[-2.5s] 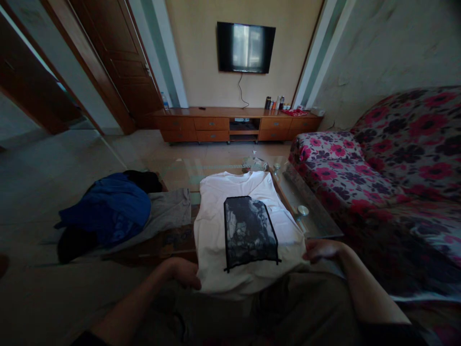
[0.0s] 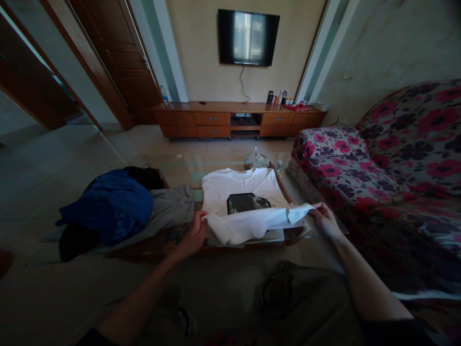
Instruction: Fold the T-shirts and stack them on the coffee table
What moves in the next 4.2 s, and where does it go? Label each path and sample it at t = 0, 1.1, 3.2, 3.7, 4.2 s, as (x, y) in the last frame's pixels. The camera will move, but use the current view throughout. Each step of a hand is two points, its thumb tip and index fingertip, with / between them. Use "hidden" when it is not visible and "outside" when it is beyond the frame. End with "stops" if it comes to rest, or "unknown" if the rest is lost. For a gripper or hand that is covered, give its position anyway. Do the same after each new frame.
white T-shirt with black print: (249, 208) (249, 207) (256, 236) (249, 219) (248, 211)
right hand: (310, 208)/(313, 210) (316, 202)/(314, 205) (370, 242)/(362, 238) (307, 189)/(308, 193) (298, 199)/(300, 194)

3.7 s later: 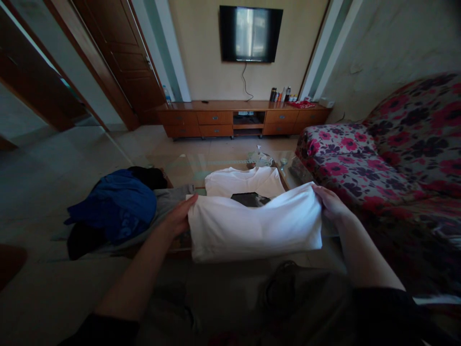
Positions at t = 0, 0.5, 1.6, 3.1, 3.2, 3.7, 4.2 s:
white T-shirt with black print: (252, 219) (251, 210) (251, 209) stops
left hand: (200, 198)/(202, 205) (204, 211)/(200, 203) (223, 223)/(224, 210) (204, 206)/(203, 200) (208, 207)/(203, 199) (231, 221)/(228, 205) (222, 219)/(219, 204)
right hand: (312, 188)/(313, 193) (303, 198)/(305, 194) (288, 201)/(289, 196) (300, 199)/(296, 194) (296, 198)/(294, 193) (249, 219)/(250, 204) (282, 204)/(288, 195)

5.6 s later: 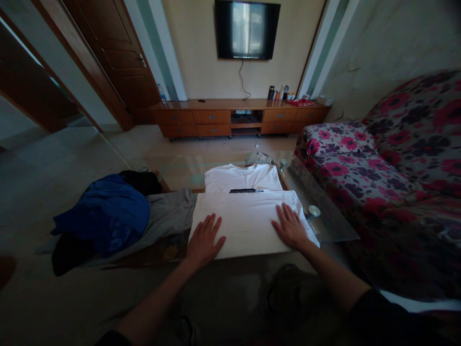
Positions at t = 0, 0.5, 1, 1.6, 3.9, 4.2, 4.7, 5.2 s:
white T-shirt with black print: (248, 211) (248, 211) (249, 213) (249, 212) hidden (247, 213) (249, 225) (247, 222)
left hand: (223, 238)/(222, 219) (208, 230)/(203, 216) (217, 232)/(218, 218) (216, 233)/(217, 218) unknown
right hand: (275, 222)/(279, 206) (297, 213)/(306, 207) (300, 217)/(305, 224) (302, 210)/(310, 203) unknown

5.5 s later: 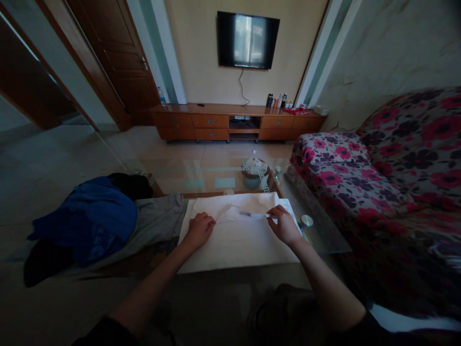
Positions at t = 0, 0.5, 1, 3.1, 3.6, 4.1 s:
left hand: (213, 225)/(216, 223) (203, 229)/(208, 226) (206, 244)/(214, 240) (204, 239)/(203, 239) (200, 233)/(197, 229) (197, 223)/(192, 224)
right hand: (270, 219)/(267, 217) (275, 230)/(268, 228) (278, 220)/(281, 215) unknown

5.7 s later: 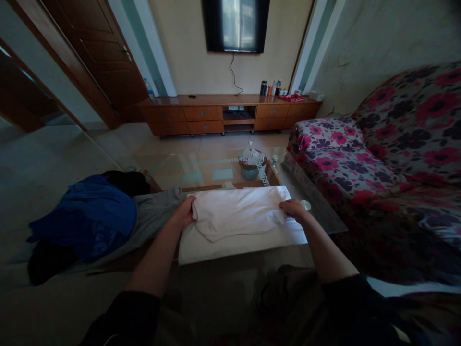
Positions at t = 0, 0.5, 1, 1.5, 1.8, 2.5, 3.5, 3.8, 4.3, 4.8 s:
left hand: (199, 198)/(201, 200) (198, 199)/(193, 196) (199, 218)/(198, 215) (201, 220)/(196, 209) (227, 224)/(222, 206) (227, 225)/(225, 208) (231, 232)/(232, 215) (230, 236)/(228, 216) (226, 206)/(223, 194) (207, 204)/(202, 192)
right hand: (279, 206)/(281, 207) (279, 211)/(285, 211) (285, 217)/(288, 217) (284, 218)/(292, 208) (248, 215)/(250, 202) (251, 239)/(252, 233) (272, 221)/(274, 222) (264, 219)/(265, 214) (228, 207)/(231, 194) (264, 195)/(270, 186)

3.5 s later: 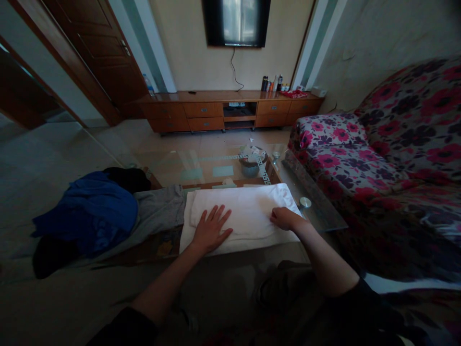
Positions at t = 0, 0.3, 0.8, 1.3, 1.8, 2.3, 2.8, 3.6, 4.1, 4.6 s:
white T-shirt with black print: (241, 219) (240, 219) (240, 219) (240, 219) (240, 219) (244, 219) (243, 221) (225, 224) (216, 219) (216, 221)
left hand: (231, 228)/(232, 212) (230, 232)/(228, 212) (226, 203)/(223, 190) (207, 201)/(202, 189) (199, 203)/(196, 195) unknown
right hand: (272, 218)/(273, 219) (263, 216)/(265, 211) (228, 204)/(231, 191) (265, 192)/(271, 183) (274, 195)/(284, 188) (286, 207)/(295, 211) unknown

